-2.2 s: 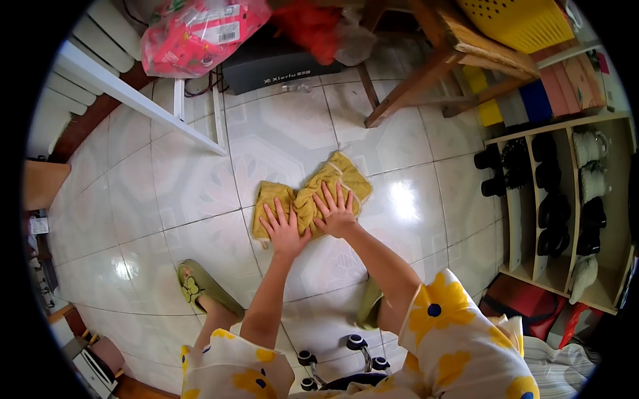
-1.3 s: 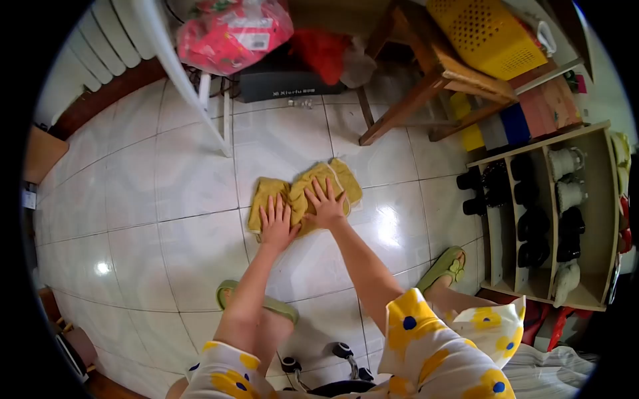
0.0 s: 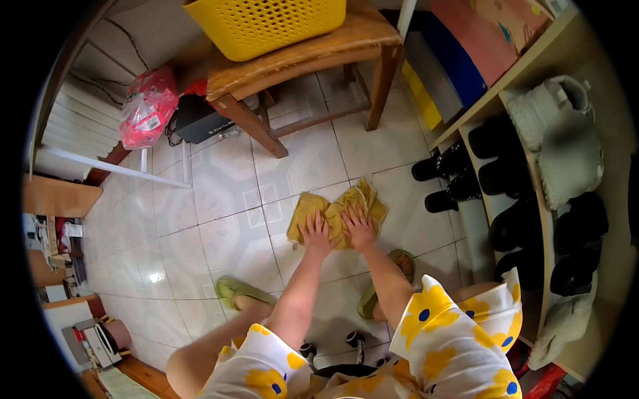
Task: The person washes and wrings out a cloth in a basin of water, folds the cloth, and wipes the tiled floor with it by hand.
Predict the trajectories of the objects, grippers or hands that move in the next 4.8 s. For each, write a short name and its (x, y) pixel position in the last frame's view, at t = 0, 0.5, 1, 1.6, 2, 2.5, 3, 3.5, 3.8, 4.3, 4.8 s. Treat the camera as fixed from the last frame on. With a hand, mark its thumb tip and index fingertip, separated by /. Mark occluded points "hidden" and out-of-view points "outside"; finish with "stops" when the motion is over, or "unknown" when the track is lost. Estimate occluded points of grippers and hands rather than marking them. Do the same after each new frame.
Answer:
yellow cloth: (335, 216) (326, 168) (315, 111) (322, 140) (329, 168) (314, 107) (336, 165) (337, 163) (326, 111) (345, 171) (383, 137)
left hand: (338, 241)/(325, 220) (329, 186)/(316, 167) (320, 120)/(298, 112) (325, 151)/(307, 139) (335, 190)/(318, 172) (320, 117)/(303, 104) (341, 191)/(328, 172) (343, 186)/(329, 168) (329, 128)/(317, 112) (346, 196)/(335, 176) (387, 157)/(373, 138)
right hand: (342, 231)/(343, 212) (332, 178)/(333, 160) (319, 112)/(323, 98) (330, 148)/(332, 132) (338, 183)/(337, 163) (319, 109)/(321, 96) (344, 183)/(344, 163) (345, 178)/(344, 160) (330, 120)/(335, 104) (351, 187)/(353, 167) (390, 140)/(397, 123)

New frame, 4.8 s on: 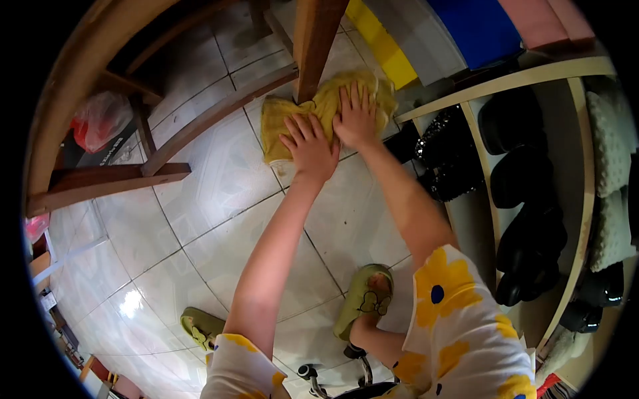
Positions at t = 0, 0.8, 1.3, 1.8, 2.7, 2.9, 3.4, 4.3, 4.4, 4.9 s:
yellow cloth: (324, 112) (335, 138) (330, 100) (307, 168) (309, 136) (272, 172) (246, 235) (263, 231) (276, 217) (295, 259)
left hand: (334, 143)/(308, 118) (320, 176)/(318, 149) (328, 134)/(323, 108) (304, 222)/(298, 194) (303, 175)/(294, 153) (270, 213)/(260, 198) (235, 271)/(226, 252) (250, 269)/(241, 231) (268, 255)/(252, 217) (267, 283)/(276, 254)
right hand: (335, 114)/(344, 86) (348, 124)/(353, 105) (322, 73)/(313, 59) (319, 164)/(316, 138) (326, 119)/(345, 94) (283, 165)/(301, 134) (248, 249)/(256, 223) (260, 247)/(280, 217) (278, 230)/(298, 197) (287, 277)/(313, 262)

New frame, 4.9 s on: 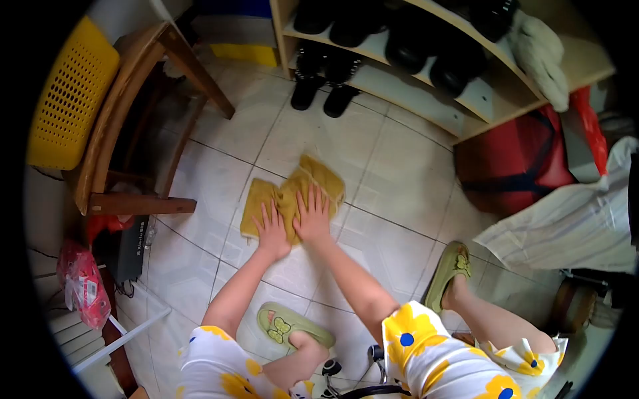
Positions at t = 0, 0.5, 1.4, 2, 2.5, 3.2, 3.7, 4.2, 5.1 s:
yellow cloth: (291, 200) (330, 188) (340, 247) (379, 204) (402, 126) (389, 246) (410, 210) (415, 155) (366, 290)
left hand: (288, 238)/(279, 211) (314, 211)/(313, 182) (329, 271)/(326, 239) (380, 216)/(367, 191) (405, 129)/(396, 109) (383, 259)/(377, 234) (406, 221)/(398, 196) (415, 147)/(414, 122) (358, 310)/(352, 284)
right hand: (294, 218)/(300, 190) (331, 205)/(350, 181) (339, 269)/(359, 247) (380, 217)/(399, 196) (405, 126)/(418, 114) (387, 260)/(400, 245) (412, 223)/(421, 204) (423, 152)/(433, 145) (364, 316)/(378, 294)

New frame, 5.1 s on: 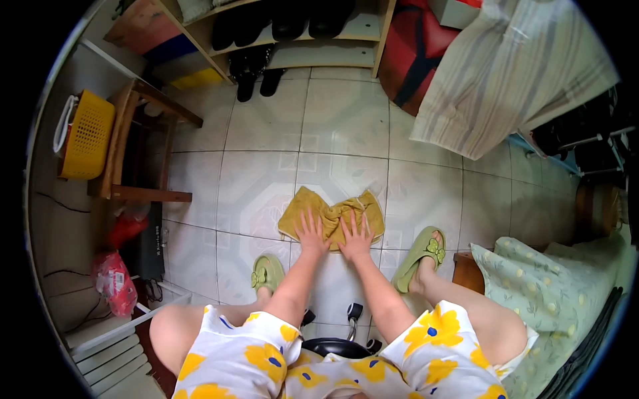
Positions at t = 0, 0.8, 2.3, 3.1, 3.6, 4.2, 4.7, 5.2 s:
yellow cloth: (332, 218) (344, 119) (253, 140) (324, 228) (343, 129) (343, 98) (330, 218) (342, 218)
left hand: (331, 240)/(319, 217) (349, 129)/(327, 110) (255, 145)/(235, 134) (327, 243)/(306, 218) (346, 141)/(328, 120) (342, 107)/(332, 90) (331, 242)/(323, 221) (347, 236)/(333, 218)
right hand: (337, 244)/(343, 219) (353, 126)/(362, 110) (257, 148)/(264, 130) (331, 246)/(343, 226) (350, 140)/(357, 121) (348, 105)/(353, 92) (333, 239)/(341, 219) (347, 232)/(350, 211)

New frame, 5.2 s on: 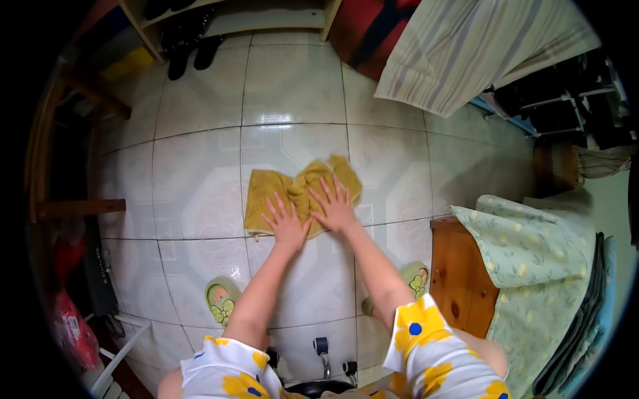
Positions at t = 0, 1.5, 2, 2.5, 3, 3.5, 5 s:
yellow cloth: (303, 199) (383, 215) (389, 151) (373, 103) (377, 117) (374, 194) (356, 96)
left hand: (312, 218)/(292, 200) (387, 237)/(376, 213) (394, 169)/(380, 146) (388, 109)/(373, 90) (378, 132)/(370, 111) (376, 216)/(367, 192) (355, 110)/(350, 89)
right hand: (311, 214)/(311, 189) (387, 234)/(392, 211) (394, 166)/(399, 145) (383, 107)/(388, 90) (382, 129)/(391, 110) (378, 213)/(387, 188) (359, 106)/(371, 94)

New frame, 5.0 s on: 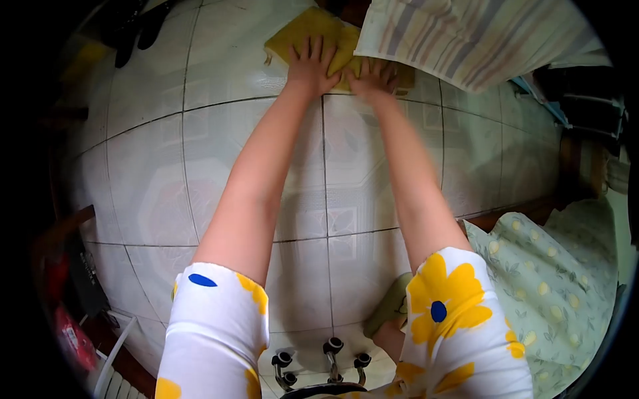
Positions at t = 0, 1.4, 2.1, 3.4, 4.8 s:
yellow cloth: (340, 54) (251, 212) (182, 311) (176, 308) (235, 317)
left hand: (339, 74)/(331, 45) (251, 245)/(236, 211) (199, 330)/(174, 313) (196, 330)/(171, 312) (251, 339)/(221, 312)
right hand: (344, 68)/(364, 51) (256, 230)/(267, 199) (201, 323)/(188, 305) unknown

